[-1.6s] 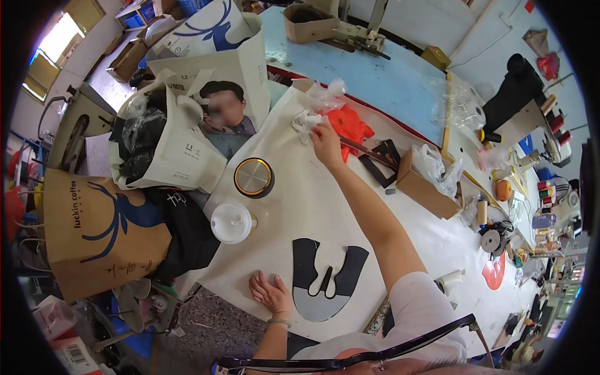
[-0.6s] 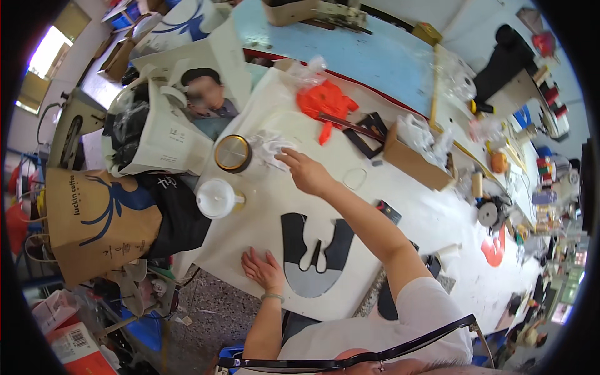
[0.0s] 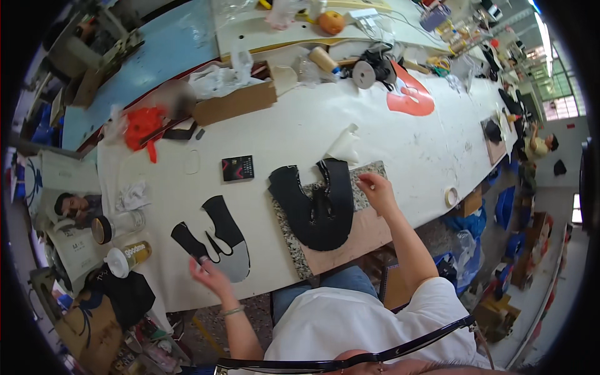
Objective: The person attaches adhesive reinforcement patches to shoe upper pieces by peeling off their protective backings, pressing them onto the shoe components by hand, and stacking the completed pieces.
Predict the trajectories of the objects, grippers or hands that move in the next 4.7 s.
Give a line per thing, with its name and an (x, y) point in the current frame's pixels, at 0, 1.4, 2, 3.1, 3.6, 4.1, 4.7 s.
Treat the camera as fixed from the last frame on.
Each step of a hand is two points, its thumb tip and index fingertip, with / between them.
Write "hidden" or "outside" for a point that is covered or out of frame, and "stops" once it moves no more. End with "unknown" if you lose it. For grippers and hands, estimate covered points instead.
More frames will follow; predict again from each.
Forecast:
pale gray adhesive toe patch: hidden (353, 233) (360, 234) (360, 265) (327, 244) (324, 237) (323, 236)
pale gray adhesive toe patch: (344, 146) (356, 230) (361, 234) (360, 156) stops
left hand: (206, 260)/(194, 258) (336, 236)/(343, 231) (347, 233)/(353, 230) (355, 266)/(355, 251) (308, 247)/(305, 241) (304, 241)/(289, 227) (305, 238)/(289, 225)
right hand: (359, 181)/(360, 176) (359, 246)/(362, 225) (369, 235)/(363, 224) (367, 256)/(368, 230) (345, 234)/(349, 216) (340, 229)/(352, 209) (339, 228)/(352, 209)

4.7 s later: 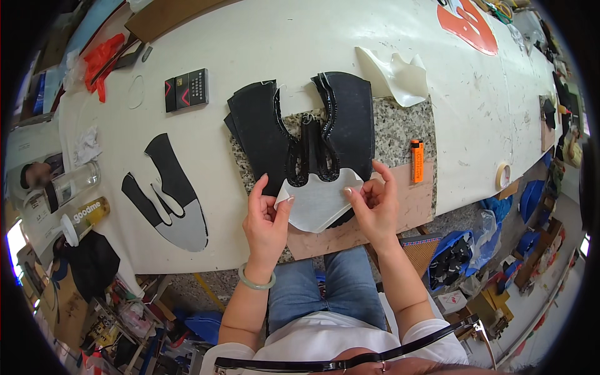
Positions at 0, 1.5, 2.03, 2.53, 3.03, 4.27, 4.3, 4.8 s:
pale gray adhesive toe patch: (318, 202) (318, 199) (319, 201) (313, 196) (325, 192) (342, 212) (343, 212) (344, 220)
black shoe upper: (310, 156) (310, 156) (310, 156) (310, 156) (306, 159) (316, 191) (317, 191) (324, 199)
left hand: (288, 201)/(265, 178) (317, 228)/(306, 195) (321, 215)/(319, 174) (283, 194)/(279, 160) (258, 194)/(252, 174) (307, 241)/(313, 236) (309, 243)/(315, 237) (319, 257)/(322, 255)
right hand: (347, 192)/(373, 163) (346, 210)/(340, 191) (339, 208)/(335, 185) (300, 223)/(302, 176) (284, 232)/(270, 189) (330, 246)/(323, 235) (332, 248)/(325, 238) (339, 260)/(335, 251)

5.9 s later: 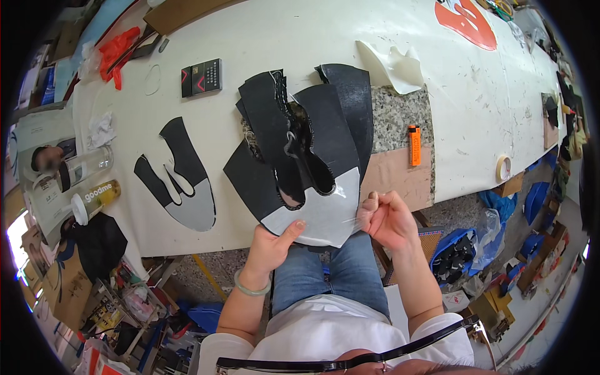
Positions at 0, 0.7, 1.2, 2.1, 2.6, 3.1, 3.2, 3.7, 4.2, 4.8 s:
pale gray adhesive toe patch: (319, 216) (314, 194) (316, 193) (316, 194) (315, 195) (316, 195) (315, 194) (311, 196) (310, 200) (315, 196)
black shoe upper: (302, 175) (297, 161) stops
clear protective film: (349, 217) (339, 211) (331, 198) (340, 192) (309, 215) hidden hidden hidden hidden (359, 182)
left hand: (299, 223)/(300, 217) (293, 230)/(283, 218) (307, 220)/(308, 209) (307, 226)/(314, 218) (307, 232)/(303, 215) (290, 207)/(282, 192) (289, 208)/(281, 193) (291, 206)/(283, 194) (288, 206)/(280, 193) (309, 206)/(304, 195)
right hand: (380, 194)/(377, 199) (347, 212)/(372, 174) (338, 201)/(350, 172) (341, 196)/(342, 194) (320, 228)/(318, 214) (313, 249)/(301, 219) (314, 249)/(301, 218) (316, 220)/(312, 185) (319, 203)/(312, 178) (351, 178)/(350, 173)

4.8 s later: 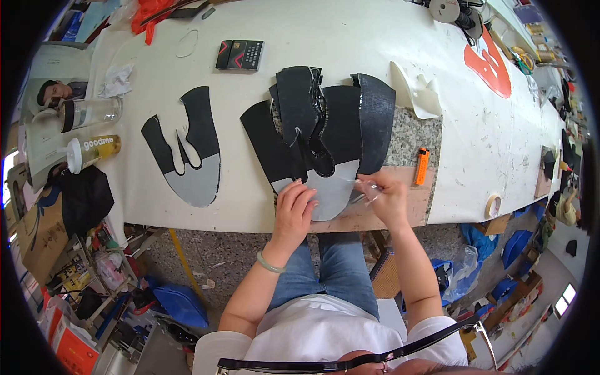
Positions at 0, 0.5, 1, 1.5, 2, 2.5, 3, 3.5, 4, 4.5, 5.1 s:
pale gray adhesive toe patch: (322, 194) (320, 192) (314, 180) (207, 195) (218, 185) (204, 189) stops
black shoe upper: (308, 159) (312, 156) (319, 151) (194, 159) (204, 152) (191, 155) stops
orange lighter: (422, 167) (422, 167) (422, 167) (422, 167) (431, 163) (432, 171) (458, 183) (418, 167) (228, 188) (123, 176) (121, 168)
clear protective film: (366, 189) (436, 198) hidden hidden hidden hidden hidden hidden hidden hidden hidden
left hand: (314, 203)/(313, 190) (302, 199)/(275, 175) (291, 182)/(269, 163) (185, 196)/(164, 192) (196, 144)/(186, 136) (229, 153)/(221, 139) (263, 170)/(256, 157) (284, 177)/(284, 162) (216, 189)/(226, 175) (123, 174)/(124, 172) (184, 162)/(170, 150)
right hand: (360, 184)/(359, 179) (437, 207)/(439, 188) (376, 285)/(375, 267) (404, 220)/(408, 208) (423, 173)/(434, 158) (429, 175)/(427, 160) (463, 172)/(445, 184) (448, 162)/(404, 161) (279, 177)/(261, 204) (304, 251)/(303, 255) (390, 184)/(389, 181)

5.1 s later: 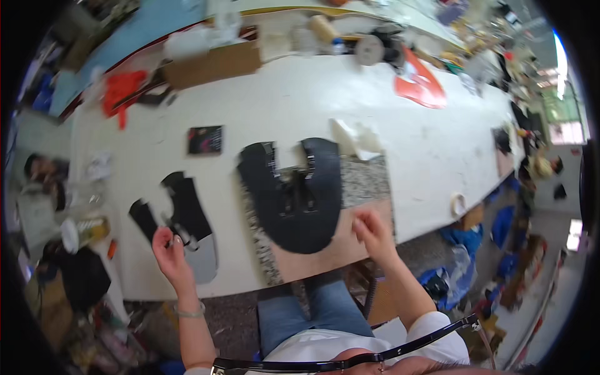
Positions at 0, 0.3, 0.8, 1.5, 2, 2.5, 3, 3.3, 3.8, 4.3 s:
pale gray adhesive toe patch: (356, 140) (356, 140) (362, 163) (298, 236) (301, 232) stops
left hand: (177, 237)/(162, 228) (316, 202)/(316, 188) (370, 166)/(352, 152) (283, 233)/(265, 216) (283, 231)/(260, 210) (283, 229)/(262, 206) (293, 244)/(285, 222) (296, 253)/(286, 222) (300, 255)/(289, 222) (287, 244)/(268, 212)
right hand: (356, 224)/(354, 222) (384, 158)/(392, 149) (396, 170)/(397, 153) (322, 227)/(335, 202) (324, 223)/(338, 200) (329, 220)/(345, 200) (308, 238)/(300, 217) (309, 247)/(306, 224) (322, 233)/(324, 207) (297, 257)/(296, 226)

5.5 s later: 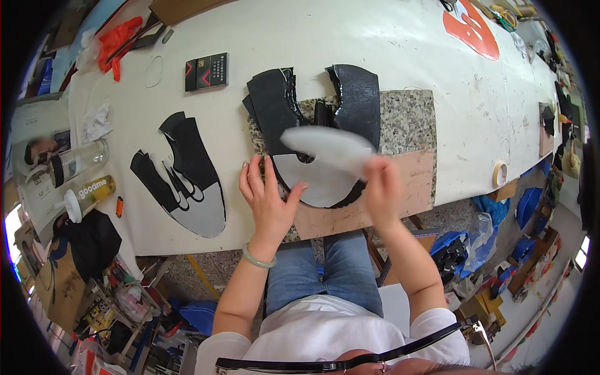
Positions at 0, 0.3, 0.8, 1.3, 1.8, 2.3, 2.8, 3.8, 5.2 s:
pale gray adhesive toe patch: (321, 182) (325, 177) (317, 180) (328, 199) (334, 207) (331, 209) (325, 216) (315, 216) (322, 232)
black shoe upper: (318, 134) (323, 135) (319, 136) (319, 162) (310, 185) (307, 187) (305, 186) (300, 182) (321, 194)
translucent white backing sheet: (328, 148) (442, 111) stops
clear protective film: hidden hidden hidden hidden hidden hidden (315, 228) (318, 229) (333, 238)
left hand: (298, 185)/(269, 159) (299, 180)/(270, 157) (293, 152)/(284, 160) (298, 214)/(302, 212) (307, 234)/(305, 242) (310, 237)/(308, 242) (298, 242)/(300, 244) (299, 228)/(299, 216) (311, 239)/(311, 231)
right hand: (374, 163)/(370, 161) (468, 99)/(469, 98) (320, 184)/(321, 155) (318, 215)/(312, 204) (323, 234)/(320, 226) (326, 235)/(323, 229) (336, 224)/(331, 219) (336, 221)/(329, 223) (341, 233)/(348, 224)

